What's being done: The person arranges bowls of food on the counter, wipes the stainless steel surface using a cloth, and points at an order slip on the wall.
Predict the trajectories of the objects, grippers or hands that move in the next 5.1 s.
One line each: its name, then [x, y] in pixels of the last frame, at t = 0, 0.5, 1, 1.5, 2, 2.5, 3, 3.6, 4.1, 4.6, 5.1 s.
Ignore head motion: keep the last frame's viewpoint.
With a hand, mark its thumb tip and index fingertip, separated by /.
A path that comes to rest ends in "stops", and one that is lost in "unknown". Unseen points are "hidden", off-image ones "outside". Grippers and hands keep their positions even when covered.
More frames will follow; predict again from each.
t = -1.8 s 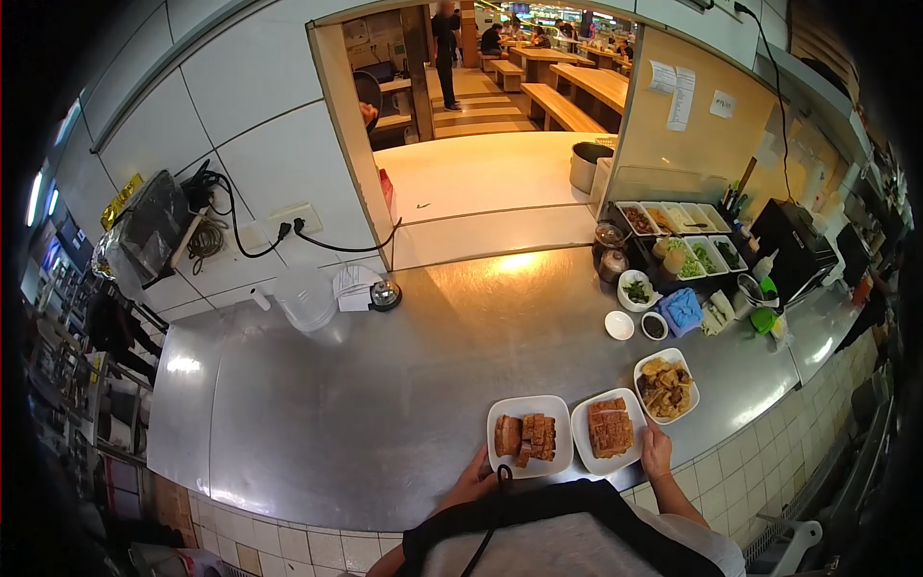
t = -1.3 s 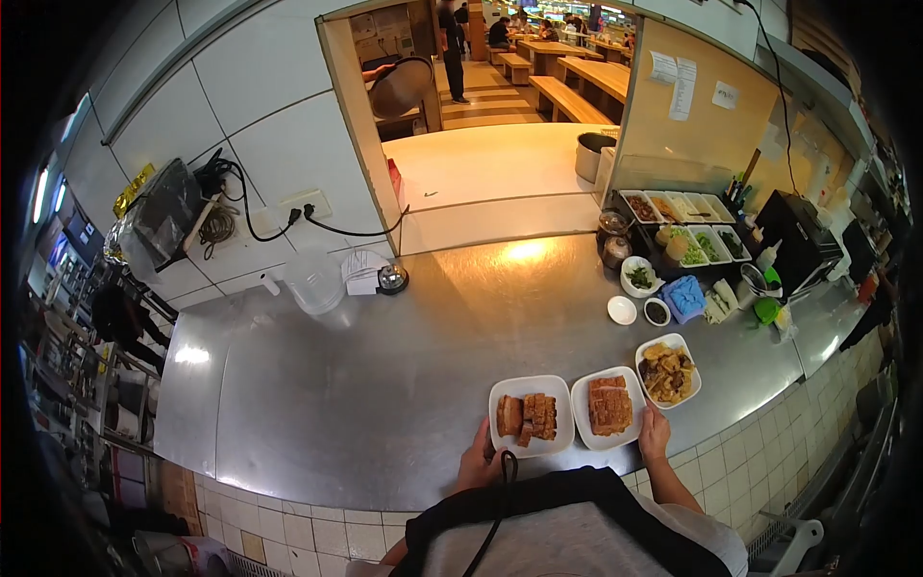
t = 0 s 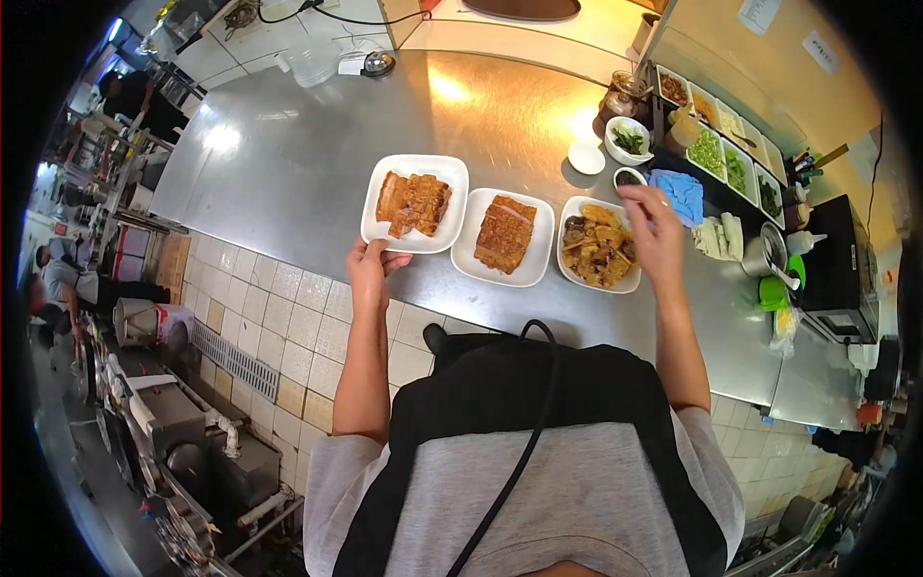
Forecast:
white square bowl of chopped crispy pork belly: [414, 203] [572, 238] [625, 242] [645, 210] [652, 204] [677, 279] [694, 316] [644, 287] stops
white bowl of braised tofu and mushrooms: [598, 245] [598, 245] [598, 245] [598, 245] [598, 245] [598, 245] [596, 240] [567, 199] [560, 196] stops
left hand: [381, 241]/[387, 230] [541, 274]/[534, 243] [590, 257]/[592, 235] [616, 216]/[618, 200] [625, 213]/[624, 197] [651, 264]/[655, 257] [630, 325]/[641, 298] [598, 281]/[603, 264] [632, 273]/[634, 262] [640, 276]/[638, 261] [637, 276]/[647, 255]
right hand: [632, 204]/[626, 189] [622, 237]/[621, 196] [718, 221]/[710, 223] [710, 189]/[710, 185] [704, 177]/[704, 174] [716, 270]/[708, 253] [723, 332]/[723, 317] [682, 308]/[683, 290] [684, 288]/[684, 274] [672, 277]/[673, 267] [673, 288]/[674, 278]

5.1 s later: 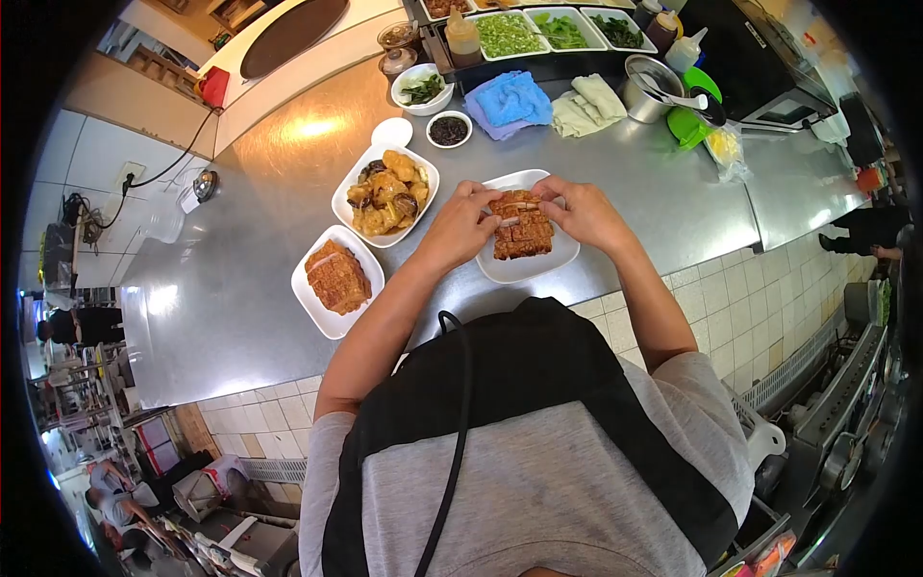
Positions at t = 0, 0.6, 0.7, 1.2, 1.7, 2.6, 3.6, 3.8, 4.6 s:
left hand: [495, 221]/[495, 191] [507, 252]/[495, 193] [508, 253]/[497, 195] [507, 261]/[500, 198] [507, 260]/[500, 200] [513, 270]/[502, 208] [481, 197]/[480, 174] [502, 147]/[497, 117] [279, 315]/[267, 305]
right hand: [543, 206]/[539, 194] [546, 247]/[538, 187] [548, 248]/[535, 188] [549, 253]/[534, 189] [549, 253]/[532, 195] [551, 253]/[528, 199] [526, 123]/[510, 105] [530, 126]/[510, 106] [563, 178]/[555, 182]

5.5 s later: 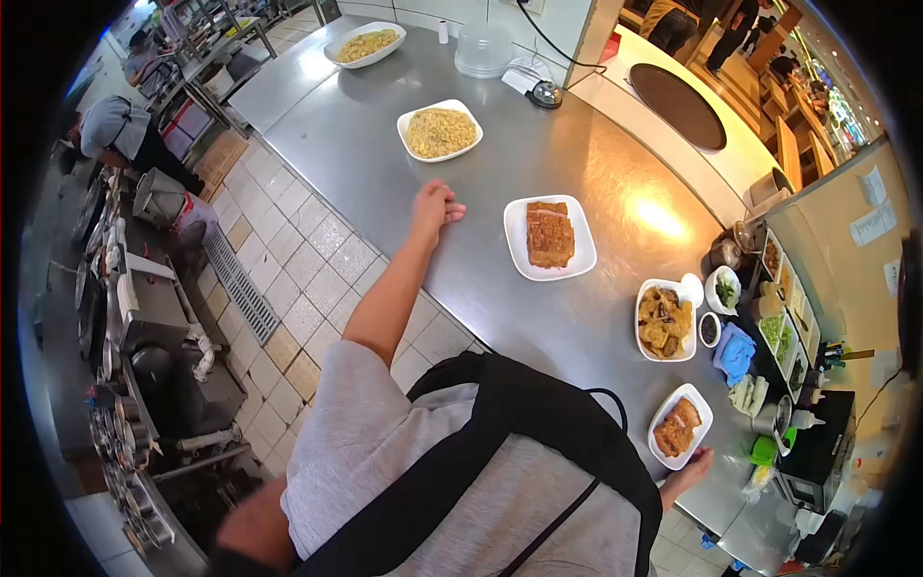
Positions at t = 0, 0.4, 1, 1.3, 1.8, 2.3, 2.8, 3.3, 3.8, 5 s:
white square bowl of fried rice: [440, 131] [440, 130] [441, 136] [442, 137] [450, 155] stops
left hand: [446, 185]/[441, 181] [421, 153]/[423, 154] [404, 143]/[404, 139] stops

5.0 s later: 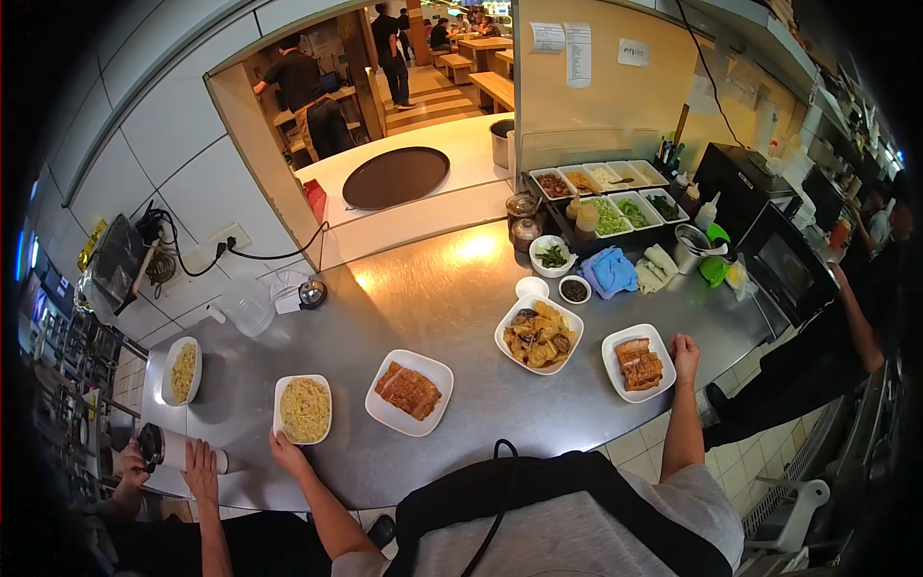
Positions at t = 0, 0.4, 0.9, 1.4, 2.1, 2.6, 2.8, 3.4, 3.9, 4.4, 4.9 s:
white square bowl of chopped crispy pork belly: [637, 362] [637, 362] [637, 362] [637, 362] [637, 362] [637, 362] [637, 362] [639, 362] [622, 385] [464, 410] [461, 410]
white square bowl of sliced fried pork cutlet: [408, 392] [408, 392] [408, 392] [408, 392] [408, 392] [408, 392] [408, 392] [398, 410] [357, 432] stops
white square bowl of fried rice: [303, 408] [303, 409] [305, 409] [304, 407] [306, 407] [311, 384] [334, 363] stops
left hand: [277, 432]/[273, 426] [276, 432]/[271, 427] [281, 435]/[277, 427] [282, 435]/[274, 425] [282, 434]/[274, 425] [295, 415]/[293, 408] [314, 415]/[325, 408] [370, 433]/[374, 422] [329, 450]/[332, 440] [329, 446]/[330, 435] [321, 433]/[310, 421]
right hand: [679, 333]/[674, 343] [679, 333]/[674, 343] [679, 332]/[675, 340] [680, 330]/[676, 339] [680, 330]/[676, 339] [679, 332]/[674, 340] [679, 333]/[674, 343] [673, 337]/[666, 344] [652, 406]/[647, 383] [509, 415]/[495, 389] [504, 405]/[486, 383]

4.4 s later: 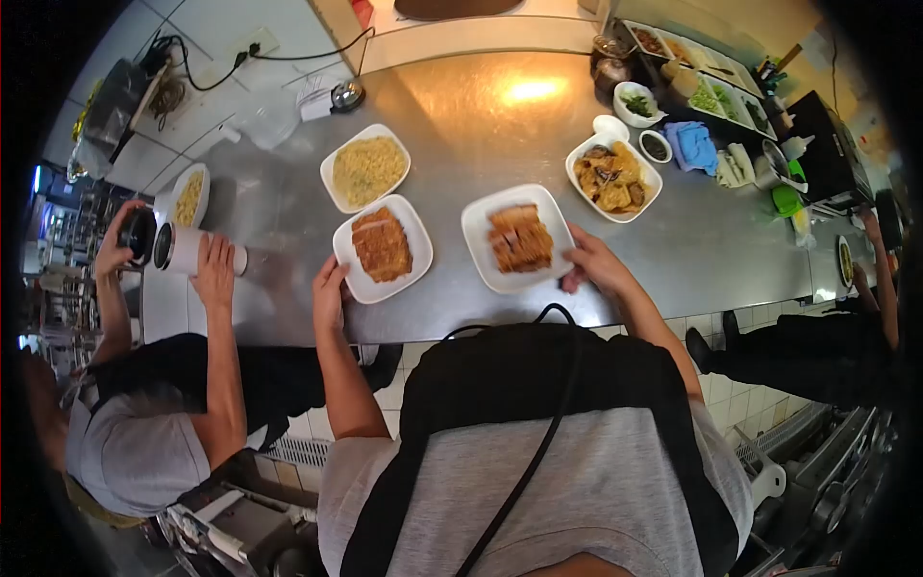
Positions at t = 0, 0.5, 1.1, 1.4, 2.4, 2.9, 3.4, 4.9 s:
white square bowl of chopped crispy pork belly: [518, 238] [513, 237] [639, 294] [678, 257] [678, 198] [670, 195] [608, 196] outside
white bowl of braised tofu and mushrooms: [613, 177] [613, 177] [607, 178] [520, 186] [460, 191] stops
left hand: [346, 267]/[348, 253] [339, 250]/[326, 236] [559, 169]/[572, 158] [476, 206]/[476, 192] [488, 346]/[472, 329] [474, 348]/[465, 333] [259, 277]/[250, 250] [127, 241]/[112, 225]
right hand: [569, 256]/[555, 223] [565, 243]/[546, 213] [678, 307]/[666, 277] [709, 284]/[703, 257] [733, 248]/[727, 237] [700, 189]/[690, 196] [647, 187]/[641, 197] [542, 91]/[537, 103]

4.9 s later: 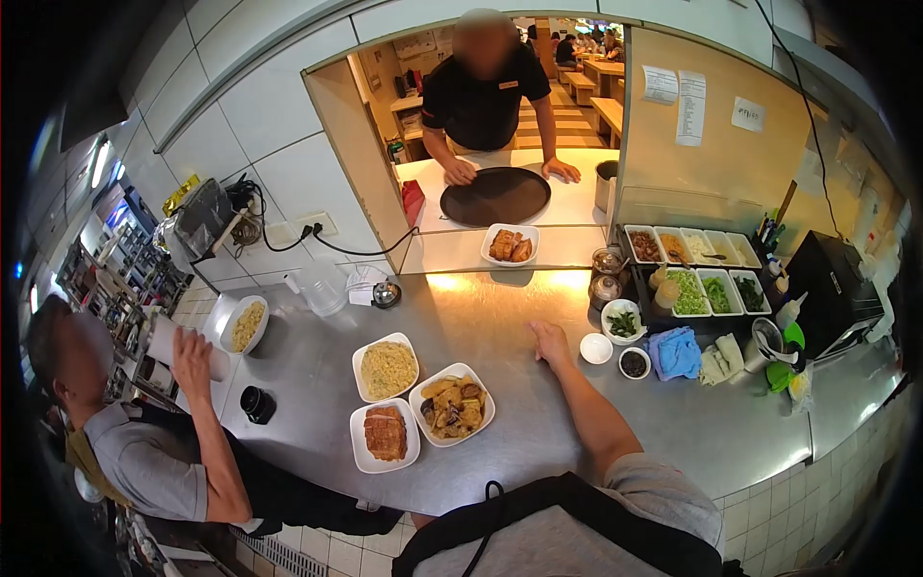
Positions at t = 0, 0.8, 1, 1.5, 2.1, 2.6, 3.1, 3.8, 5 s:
left hand: [195, 344]/[186, 323] [345, 485]/[326, 472] [353, 488]/[333, 475] [364, 493]/[343, 479] [374, 499]/[351, 484] [329, 492]/[304, 488] [365, 455]/[339, 438] [365, 454]/[338, 437] [496, 467]/[488, 458]
right hand: [533, 320]/[529, 330] [519, 375]/[517, 367] [519, 373]/[520, 368] [520, 373]/[519, 369] [521, 377]/[517, 369] [529, 390]/[527, 383] [532, 381]/[529, 374] [533, 378]/[529, 373] [725, 359]/[732, 345]

